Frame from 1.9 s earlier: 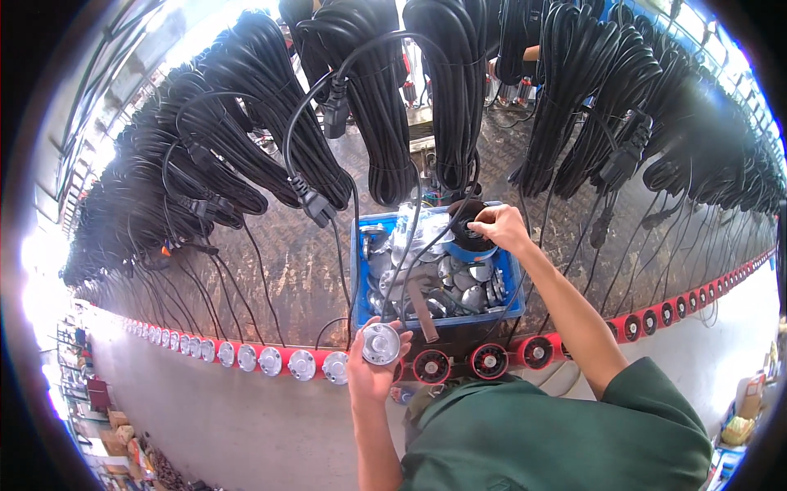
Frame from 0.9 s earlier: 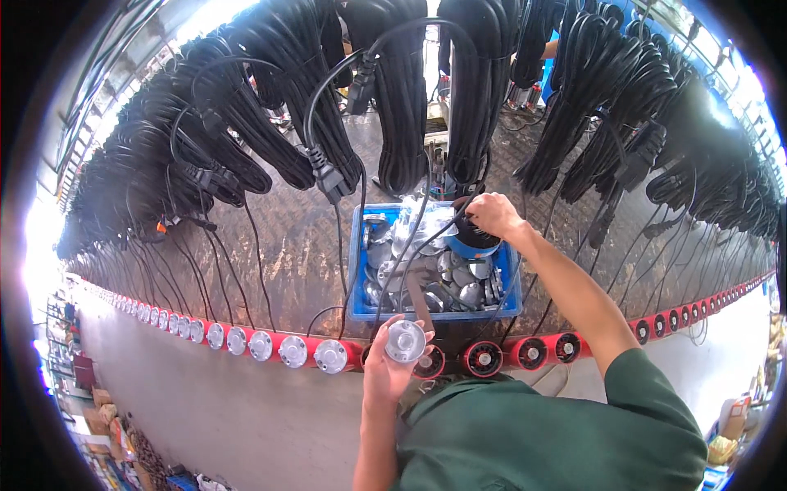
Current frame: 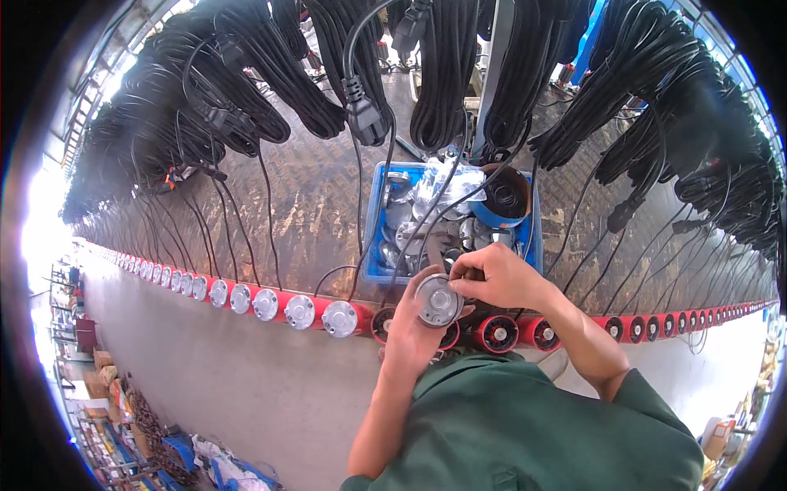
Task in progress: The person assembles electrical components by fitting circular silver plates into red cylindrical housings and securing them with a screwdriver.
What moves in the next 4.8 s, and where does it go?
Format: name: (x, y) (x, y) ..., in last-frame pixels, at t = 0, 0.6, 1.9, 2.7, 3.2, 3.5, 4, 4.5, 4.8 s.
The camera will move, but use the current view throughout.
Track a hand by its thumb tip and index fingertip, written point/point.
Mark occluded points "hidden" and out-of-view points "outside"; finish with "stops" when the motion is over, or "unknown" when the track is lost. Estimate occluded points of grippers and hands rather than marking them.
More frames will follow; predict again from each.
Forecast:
round silver end plate: (439, 301) (413, 331) (335, 368) (351, 372) (355, 369) (358, 367) (383, 364) (394, 329) (396, 327)
left hand: (421, 296)/(436, 268) (414, 358)/(416, 300) (323, 381)/(317, 350) (340, 382)/(333, 352) (343, 378)/(337, 349) (349, 375)/(341, 347) (379, 368)/(377, 348) (412, 350)/(368, 316) (415, 346)/(370, 313)
right hand: (455, 289)/(456, 280) (435, 312)/(433, 307) (418, 327)/(416, 316) (400, 336)/(388, 318) (402, 336)/(390, 320) (401, 337)/(390, 319) (401, 379)/(398, 363) (406, 324)/(409, 317) (406, 324)/(410, 315)

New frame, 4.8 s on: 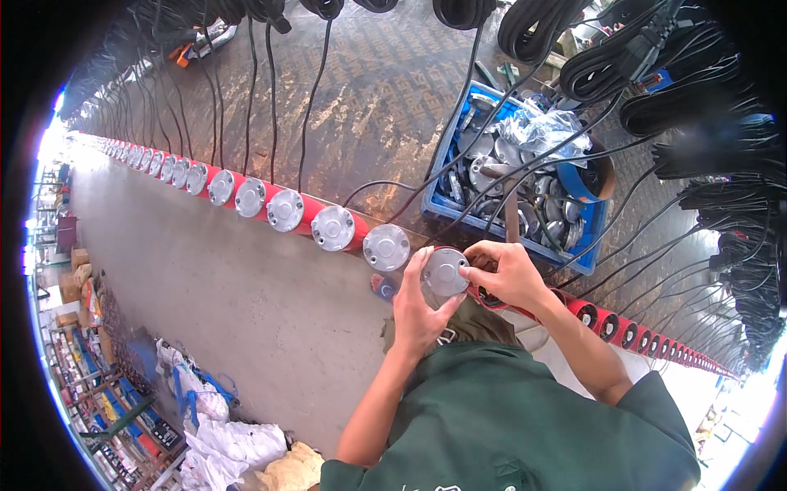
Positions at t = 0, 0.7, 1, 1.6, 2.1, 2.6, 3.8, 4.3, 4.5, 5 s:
round silver end plate: (446, 271) (448, 269) (445, 270) (444, 271) (445, 268) (445, 267) (451, 264) (457, 261) stops
hammer with wooden handle: (510, 203) (510, 203) (510, 203) (510, 203) (511, 193) (578, 228) (485, 272) (490, 277) (484, 269) (499, 274)
left hand: (459, 297)/(421, 248) (459, 291)/(426, 250) (456, 289)/(429, 249) (455, 291)/(437, 255) (452, 290)/(439, 260) (471, 282)/(433, 239) (478, 278)/(440, 238) (481, 278)/(437, 234) stops
right hand: (462, 271)/(465, 261) (472, 274)/(469, 258) (470, 273)/(468, 260) (467, 273)/(465, 262) (500, 217)/(518, 197) (572, 251)/(576, 238) (490, 296)/(496, 286) stops

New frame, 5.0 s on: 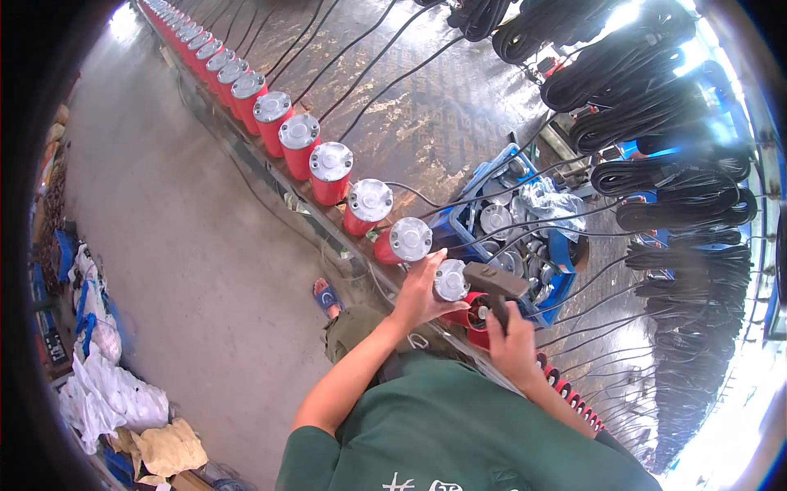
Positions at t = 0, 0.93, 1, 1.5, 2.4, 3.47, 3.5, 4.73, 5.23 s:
hammer with wooden handle: (497, 297) (475, 301) (479, 296) (494, 289) (512, 230) stops
green-handled pliers: hidden hidden hidden hidden (519, 262) (497, 289) (497, 289) (496, 309) (489, 290)
left hand: (464, 304)/(443, 249) (465, 301)/(445, 253) (465, 300)/(443, 252) (464, 298)/(443, 254) (455, 292)/(437, 253) (468, 306)/(458, 264) stops
right hand: (482, 314)/(489, 310) (471, 319)/(480, 314) (480, 322)/(486, 318) (487, 319)/(491, 318) (524, 261)/(530, 256) (531, 296)/(513, 276) (530, 299)/(513, 278) (495, 347)/(499, 344) (532, 309)/(502, 275)

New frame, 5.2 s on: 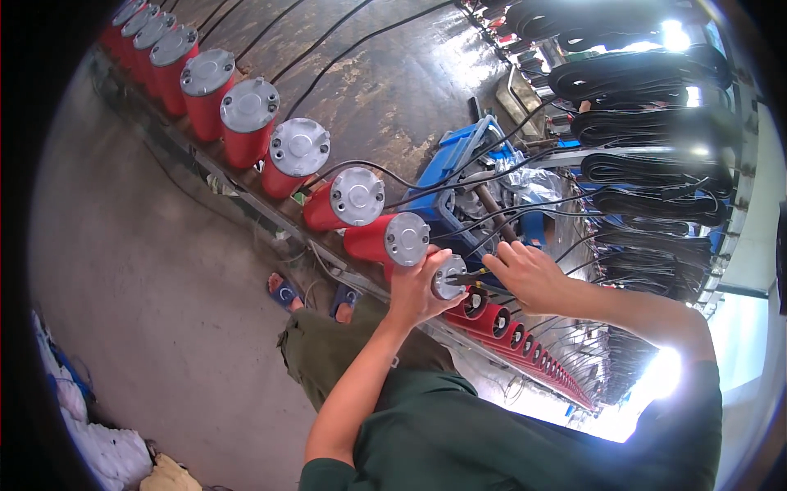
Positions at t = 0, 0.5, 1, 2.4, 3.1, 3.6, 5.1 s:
round silver end plate: (449, 276) (447, 279) (446, 279) (483, 282) (548, 295) stops
green-handled pliers: (477, 276) (485, 268) (477, 292) (534, 302) hidden hidden hidden
left hand: (461, 293)/(449, 252) (464, 291)/(449, 251) (464, 290)/(451, 250) (441, 281)/(427, 246) (483, 266)/(493, 259) (455, 236)/(461, 234) (549, 294)/(549, 266)
right hand: (521, 291)/(494, 262) (521, 300)/(494, 263) (490, 330)/(489, 317) (539, 308)/(513, 310) (488, 246)/(500, 233) (517, 212)/(517, 204) (569, 274)/(573, 266)

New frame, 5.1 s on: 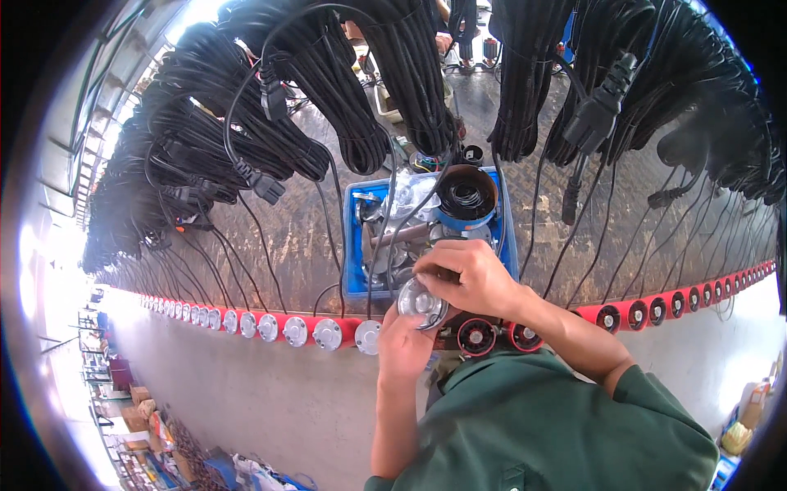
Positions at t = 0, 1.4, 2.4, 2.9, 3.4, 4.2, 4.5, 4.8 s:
round silver end plate: (422, 303) (392, 316) (364, 349) (358, 376) (369, 374) (398, 364) (428, 354) (426, 337)
left hand: (415, 315)/(428, 275) (374, 323)/(380, 298) (344, 355)/(350, 330) (337, 385)/(342, 359) (351, 379)/(354, 355) (379, 373)/(387, 348) (426, 371)/(424, 354) (445, 354)/(393, 340)
right hand: (426, 278)/(422, 267) (481, 208)/(482, 198) (475, 192)/(478, 194) (428, 342)/(420, 334) (429, 342)/(416, 330) (433, 376)/(412, 362) (439, 354)/(434, 339) (435, 330)/(437, 319)

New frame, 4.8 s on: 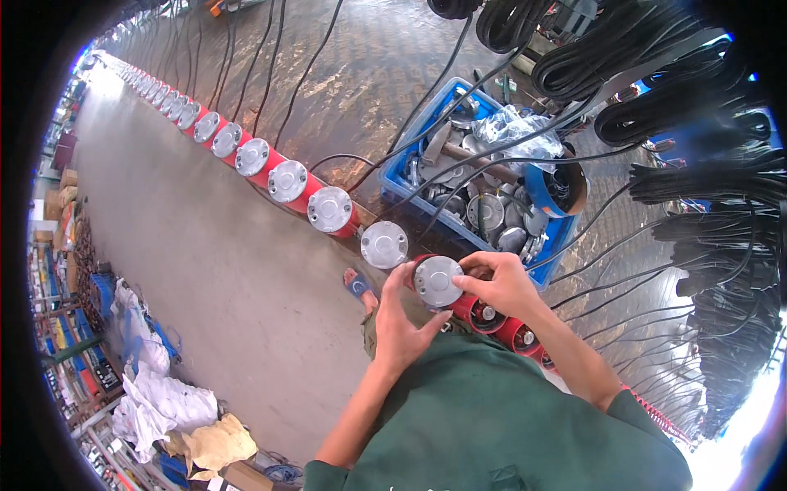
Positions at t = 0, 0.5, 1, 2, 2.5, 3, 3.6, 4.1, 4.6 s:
left hand: (445, 311)/(403, 264) (447, 303)/(405, 255) (441, 300)/(421, 259) (438, 301)/(425, 268) (440, 301)/(428, 271) (440, 300)/(429, 274) (454, 296)/(415, 258) (454, 293)/(418, 257) outside
right hand: (455, 281)/(459, 270) (459, 270)/(459, 261) (456, 282)/(452, 269) (454, 277)/(450, 268) (454, 278)/(448, 268) (454, 263)/(451, 260) (434, 239)/(432, 237) (434, 245)/(428, 239) (473, 224)/(507, 189)

